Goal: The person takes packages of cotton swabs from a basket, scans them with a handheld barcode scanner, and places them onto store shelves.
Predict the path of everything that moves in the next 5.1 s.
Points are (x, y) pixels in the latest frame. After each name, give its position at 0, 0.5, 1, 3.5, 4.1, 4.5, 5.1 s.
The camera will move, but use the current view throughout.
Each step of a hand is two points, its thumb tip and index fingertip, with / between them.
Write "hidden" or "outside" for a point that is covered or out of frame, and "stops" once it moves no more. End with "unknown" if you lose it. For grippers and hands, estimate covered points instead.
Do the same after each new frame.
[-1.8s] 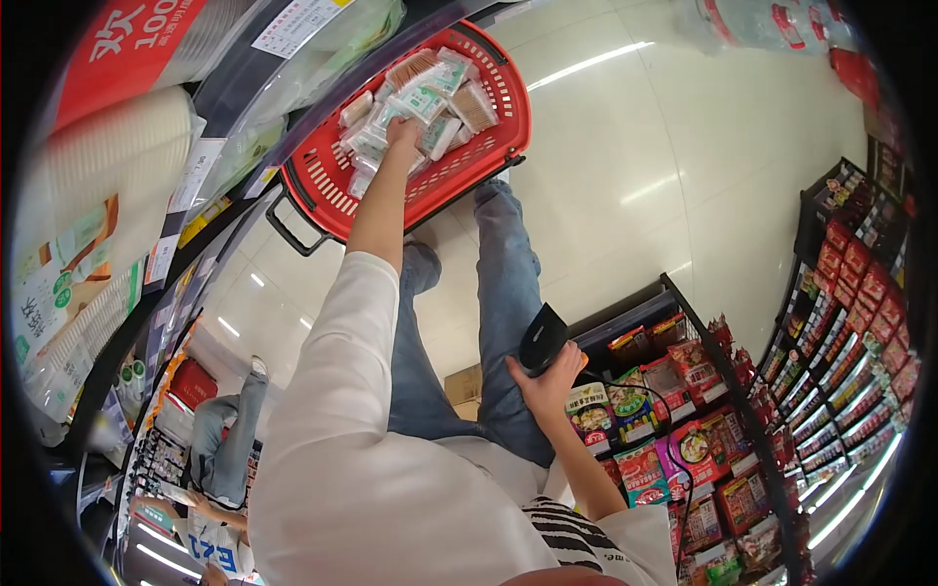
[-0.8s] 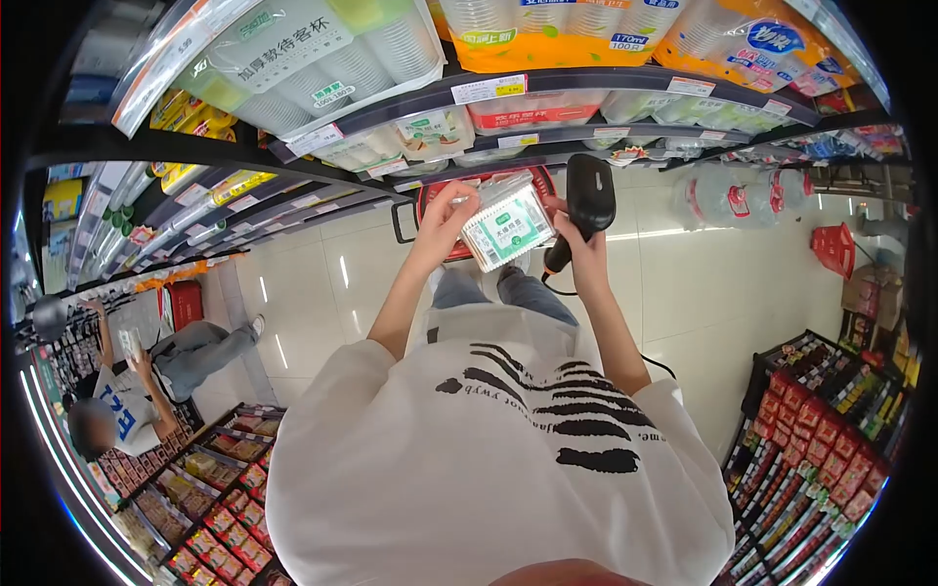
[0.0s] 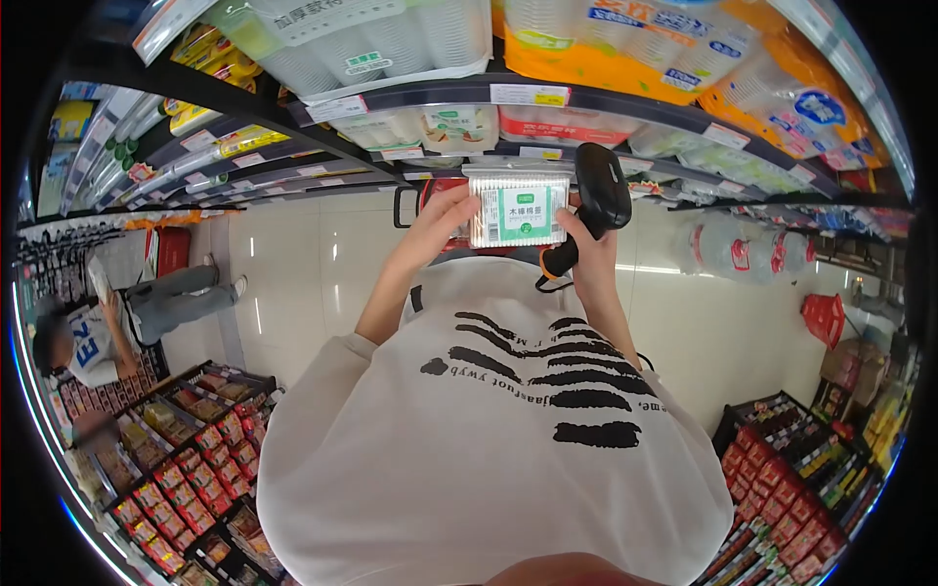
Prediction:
black handheld barcode scanner: (598, 196) (571, 172) (569, 160) hidden hidden (498, 339) (463, 337)
green-labeled cotton swab pack: (519, 209) (497, 202) (418, 203) hidden hidden (417, 287) (426, 283)
left hand: (476, 200)/(495, 197) (449, 193)/(469, 196) (440, 180)/(444, 197) unknown
right hand: (560, 215)/(573, 194) (534, 198)/(546, 173) (539, 198)/(533, 164) unknown

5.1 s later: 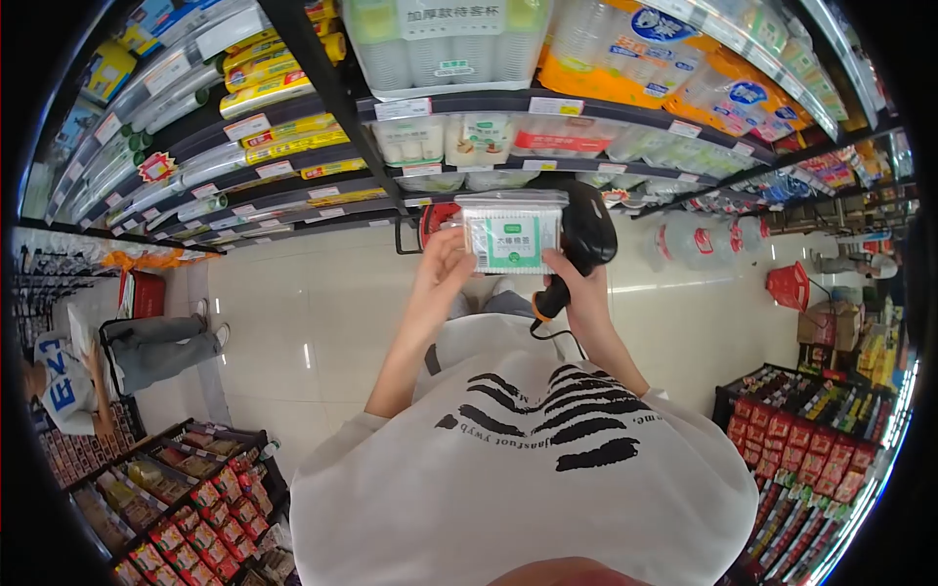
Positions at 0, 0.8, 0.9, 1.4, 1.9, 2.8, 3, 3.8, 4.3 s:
black handheld barcode scanner: (585, 234) (552, 223) (557, 218) (503, 245) (584, 244) (622, 277) (626, 281) (638, 275) (591, 330)
green-labeled cotton swab pack: (511, 236) (491, 240) (481, 227) (432, 185) (503, 40) outside outside outside outside
left hand: (468, 255)/(467, 230) (444, 243)/(453, 229) (437, 238)/(443, 217) (436, 221)/(424, 189) (459, 65)/(449, 37) outside outside (450, 319)/(446, 318) (481, 286)/(481, 291)
right hand: (546, 256)/(558, 237) (527, 240)/(532, 228) (533, 229)/(532, 219) (481, 274)/(477, 249) (561, 259)/(555, 237) (601, 287)/(597, 265) (605, 290)/(599, 270) (628, 280)/(623, 281) (586, 346)/(598, 334)

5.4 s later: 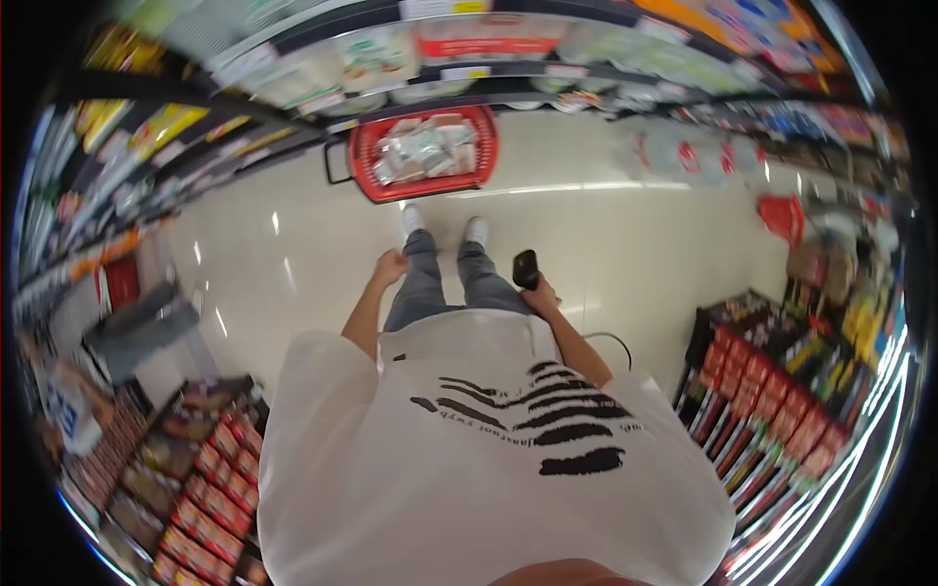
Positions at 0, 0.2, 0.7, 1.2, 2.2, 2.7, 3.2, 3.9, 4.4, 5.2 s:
black handheld barcode scanner: (526, 271) (523, 277) (517, 285) (544, 306) (561, 295) (536, 311) (507, 261) (507, 252) (499, 271) (576, 258)
green-labeled cotton swab pack: hidden hidden hidden hidden hidden hidden hidden (464, 152) (379, 215) (469, 328)
left hand: (408, 265)/(403, 261) (447, 246)/(444, 243) (399, 265)/(397, 274) (477, 198)/(467, 207) (459, 219)/(461, 213) (475, 217)/(469, 219) (454, 175)/(457, 163) (464, 158)/(467, 148) (369, 223)/(363, 211) (386, 320)/(436, 310)
right hand: (522, 292)/(534, 274) (519, 296)/(531, 280) (509, 304)/(526, 292) (526, 312)/(540, 310) (536, 297)/(550, 292) (520, 317)/(535, 315) (495, 271)/(517, 262) (492, 262)/(515, 252) (502, 292)/(509, 267) (551, 295)/(551, 272)

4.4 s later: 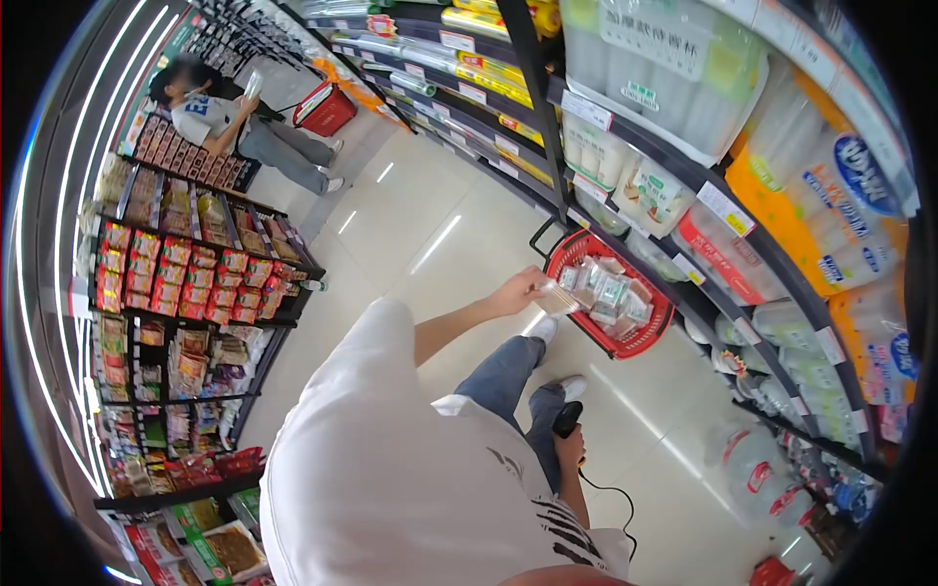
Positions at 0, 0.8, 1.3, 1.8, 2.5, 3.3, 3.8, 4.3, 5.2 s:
black handheld barcode scanner: (567, 420) (652, 446) (693, 485) (683, 516) (690, 533) (685, 517) (688, 515) (679, 515) (636, 538)
green-labeled cotton swab pack: (554, 297) (561, 416) (618, 463) (647, 495) (660, 500) (675, 433) (674, 411) (664, 413) (684, 468)
left hand: (543, 294)/(548, 283) (537, 346)/(564, 377) (606, 418)/(659, 418) (657, 474)/(690, 470) (646, 486)/(662, 468) (626, 417)/(662, 431) (642, 411)/(652, 390) (635, 430)/(653, 400) (647, 493)/(670, 460)
right hand: (553, 435)/(575, 426) (612, 453)/(627, 440) (654, 487)/(668, 471) (652, 516)/(672, 499) (671, 529)/(676, 520) (663, 510)/(672, 503) (666, 508)/(675, 499) (653, 508)/(663, 501) (599, 545)/(625, 522)

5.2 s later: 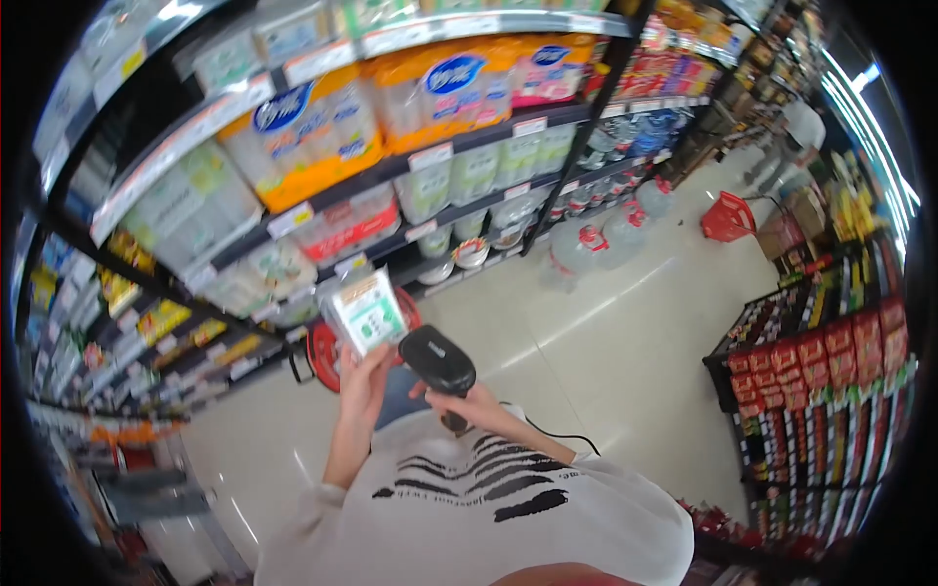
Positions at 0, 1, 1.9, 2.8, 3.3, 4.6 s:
black handheld barcode scanner: (440, 365) (439, 329) (429, 329) (443, 350) (445, 362) (427, 341)
green-labeled cotton swab pack: (366, 314) (330, 303) (178, 79) (229, 57) (214, 65) hidden
left hand: (383, 348)/(370, 324) (333, 331)/(323, 317) (161, 113)/(145, 96) (241, 62)/(226, 30) (236, 101)/(210, 67) (364, 372)/(366, 369)
right hand: (428, 398)/(419, 372) (425, 356)/(425, 359) (408, 351)/(409, 341) (420, 367)/(419, 366) (424, 379)/(422, 376) (424, 362)/(437, 346)

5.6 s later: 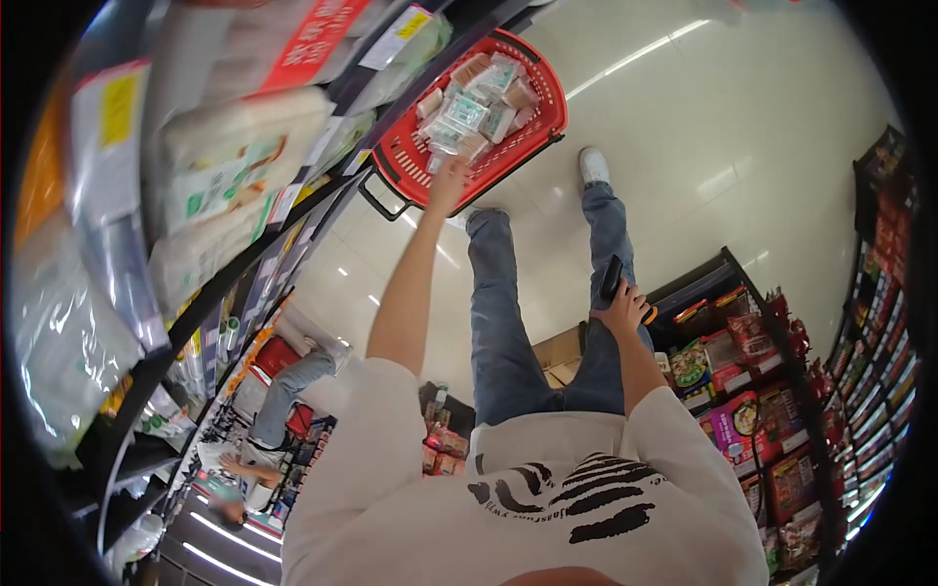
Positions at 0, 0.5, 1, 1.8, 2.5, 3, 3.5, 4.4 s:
black handheld barcode scanner: (610, 281) (588, 268) (584, 267) (600, 219) hidden hidden hidden outside
green-labeled cotton swab pack: (465, 111) (465, 111) (462, 112) (471, 188) outside outside outside outside
left hand: (462, 162)/(468, 163) (464, 144)/(458, 144) (473, 119)/(474, 128) (456, 211)/(455, 201) outside outside outside outside
right hand: (597, 314)/(627, 279) (589, 284)/(601, 265) (585, 281)/(595, 263) (596, 243)/(611, 221) unknown

